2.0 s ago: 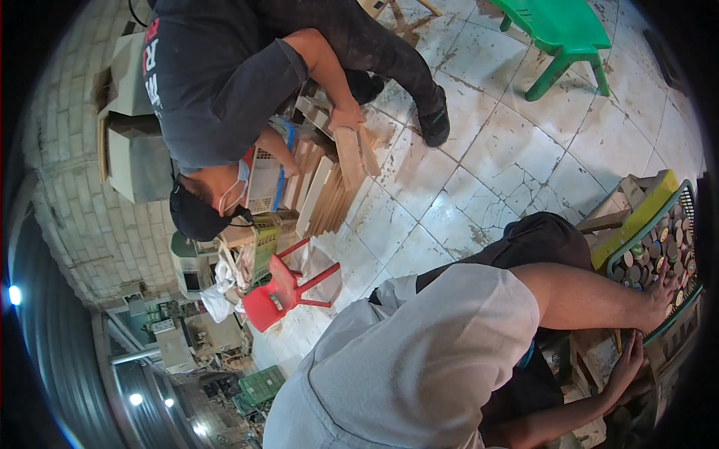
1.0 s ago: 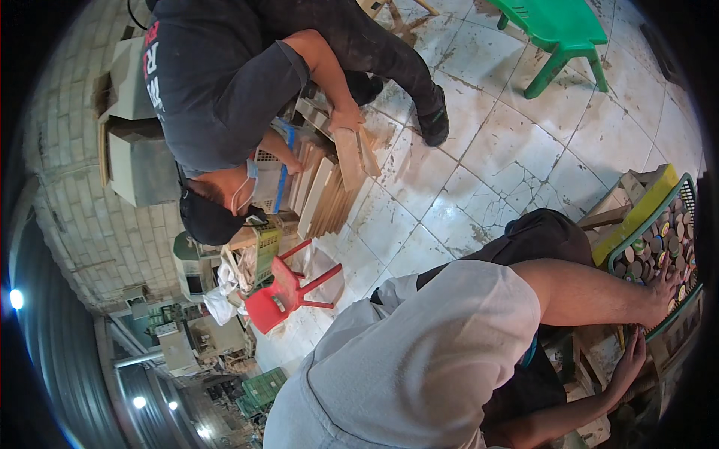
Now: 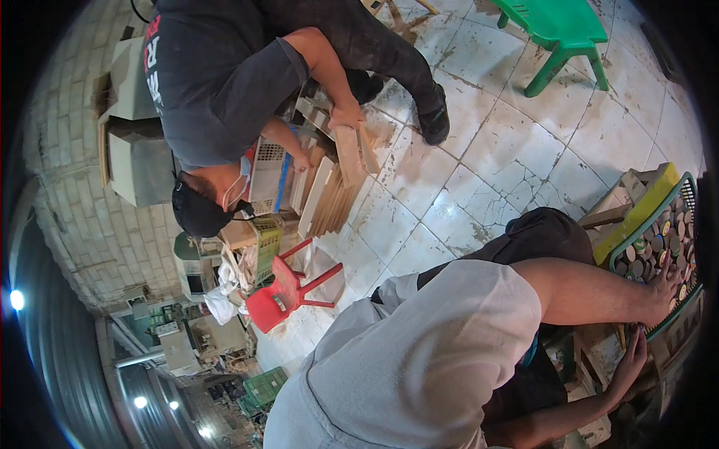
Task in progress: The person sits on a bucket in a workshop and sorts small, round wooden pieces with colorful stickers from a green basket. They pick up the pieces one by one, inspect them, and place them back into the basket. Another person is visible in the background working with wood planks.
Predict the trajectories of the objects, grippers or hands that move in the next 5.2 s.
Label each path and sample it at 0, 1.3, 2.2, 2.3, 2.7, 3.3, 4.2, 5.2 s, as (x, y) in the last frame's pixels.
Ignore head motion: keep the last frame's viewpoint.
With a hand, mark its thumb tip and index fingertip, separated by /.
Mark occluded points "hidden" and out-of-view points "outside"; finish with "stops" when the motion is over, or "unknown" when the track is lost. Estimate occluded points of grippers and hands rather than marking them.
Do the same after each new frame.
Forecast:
wooden disc with blue and orange sticker: hidden hidden hidden hidden hidden (629, 276) (634, 280) (638, 288)
left hand: (657, 319)/(669, 302) (662, 298)/(674, 287) (648, 290)/(666, 281) (652, 284)/(667, 276) (660, 242)/(668, 237) (648, 272)/(659, 264) (662, 233)/(665, 240) (667, 237)/(673, 223)
right hand: (638, 332)/(639, 325) (654, 343)/(653, 337) (655, 330)/(655, 325) (655, 333)/(655, 327) (655, 325)/(655, 320) (654, 314)/(654, 309) (635, 272)/(652, 270) (651, 282)/(653, 281)

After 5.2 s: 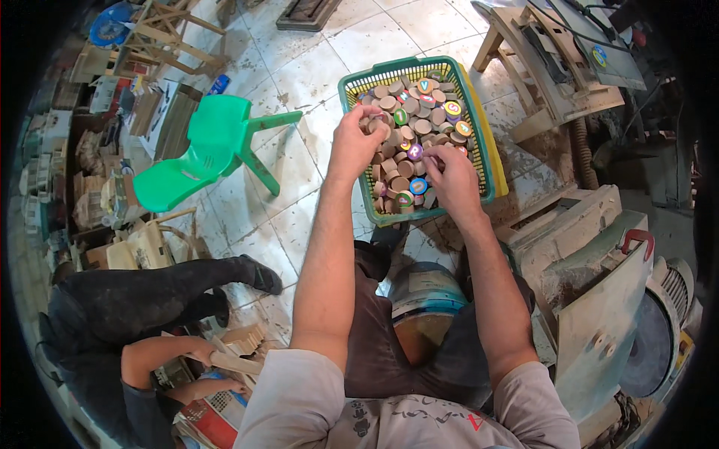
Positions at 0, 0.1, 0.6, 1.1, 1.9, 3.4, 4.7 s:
left hand: (386, 131)/(380, 116) (395, 132)/(389, 116) (383, 172)/(389, 160) (373, 167)/(381, 153) (451, 161)/(433, 154) (396, 185)/(398, 160) (395, 166)/(389, 163)
right hand: (426, 160)/(428, 155) (430, 157)/(432, 152) (463, 152)/(462, 146) (479, 153)/(476, 145) (444, 173)/(444, 140) (462, 153)/(458, 151) (404, 203)/(412, 174)

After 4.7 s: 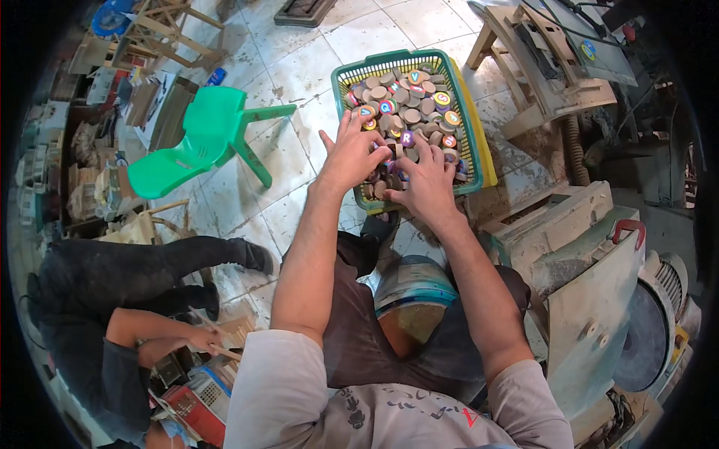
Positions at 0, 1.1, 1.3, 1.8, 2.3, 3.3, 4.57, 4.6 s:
left hand: (385, 154)/(379, 152) (399, 154)/(397, 153) (393, 161)/(391, 152) (400, 153)/(392, 139) (406, 154)/(398, 127) (437, 128)/(426, 113) stops
right hand: (394, 190)/(402, 162) (430, 153)/(434, 146) (434, 153)/(436, 146) (444, 152)/(450, 146) (419, 164)/(421, 141) (446, 141)/(455, 119) (436, 143)/(449, 125) (436, 143)/(449, 126)

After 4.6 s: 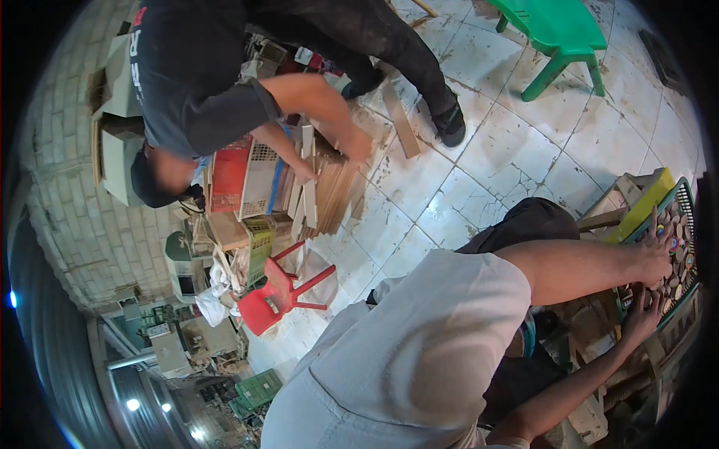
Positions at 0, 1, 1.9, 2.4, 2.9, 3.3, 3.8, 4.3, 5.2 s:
left hand: (654, 287)/(662, 271) (653, 282)/(663, 271) (649, 262)/(654, 254) (648, 245)/(657, 241) (640, 243)/(646, 242) (642, 247)/(648, 240) (646, 247)/(651, 237) (654, 251)/(658, 236) (652, 259)/(654, 242)
right hand: (644, 287)/(654, 290) (648, 290)/(653, 292) (639, 300)/(645, 301) (654, 305)/(654, 304) (656, 300)/(654, 300) (658, 243)/(679, 236) (656, 266)/(666, 266) (648, 292)/(654, 294) (671, 265)/(684, 255)

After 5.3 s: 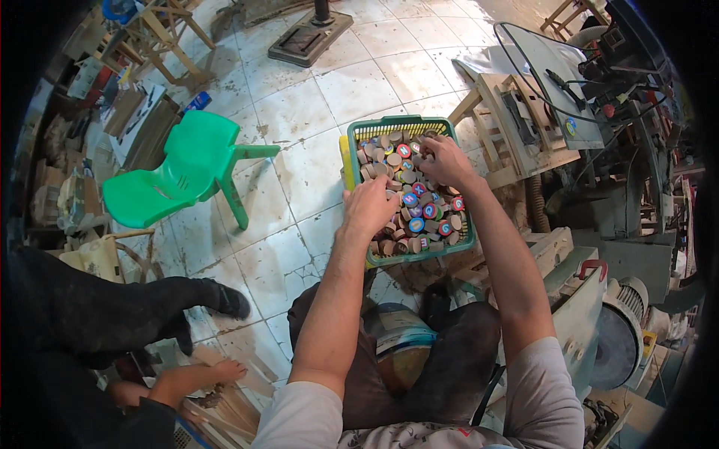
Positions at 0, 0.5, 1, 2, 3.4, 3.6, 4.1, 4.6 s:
left hand: (395, 198)/(385, 187) (397, 197)/(387, 185) (401, 197)/(389, 186) (389, 205)/(390, 179) (386, 179)/(376, 163) (385, 172)/(376, 162) (380, 165)/(374, 163) (372, 155)/(372, 163)
right hand: (420, 162)/(421, 144) (415, 168)/(426, 158) (423, 163)/(424, 164) (438, 149)/(434, 156) (428, 211)/(439, 196) (420, 198)/(429, 183) (385, 170)/(396, 157) (414, 145)/(396, 158)

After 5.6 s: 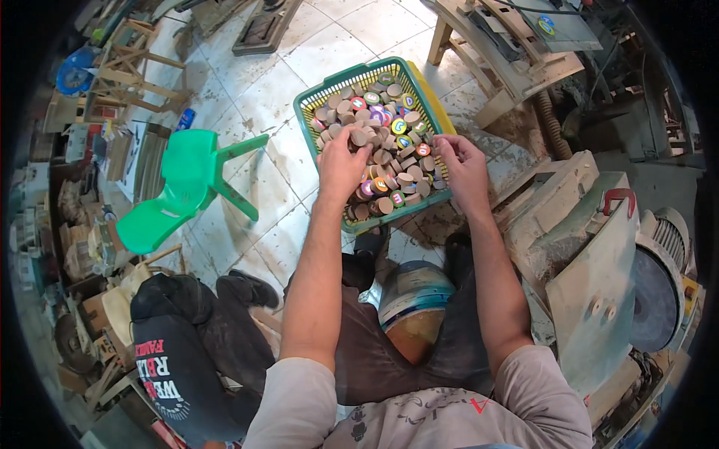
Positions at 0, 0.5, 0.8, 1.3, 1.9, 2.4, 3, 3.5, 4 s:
left hand: (370, 148)/(358, 132) (334, 128)/(337, 131) (370, 145)/(349, 137) (396, 147)/(372, 130) (385, 155)/(366, 140) (385, 161)/(360, 159) (412, 147)/(374, 151) (417, 149)/(378, 150) (412, 144)/(378, 146)
right hand: (440, 141)/(434, 139) (447, 134)/(440, 133) (447, 132)/(440, 131) (443, 134)/(435, 134) (409, 164)/(410, 148) (402, 184)/(397, 150) (413, 162)/(409, 131) (414, 156)/(409, 126) (418, 153)/(413, 124)

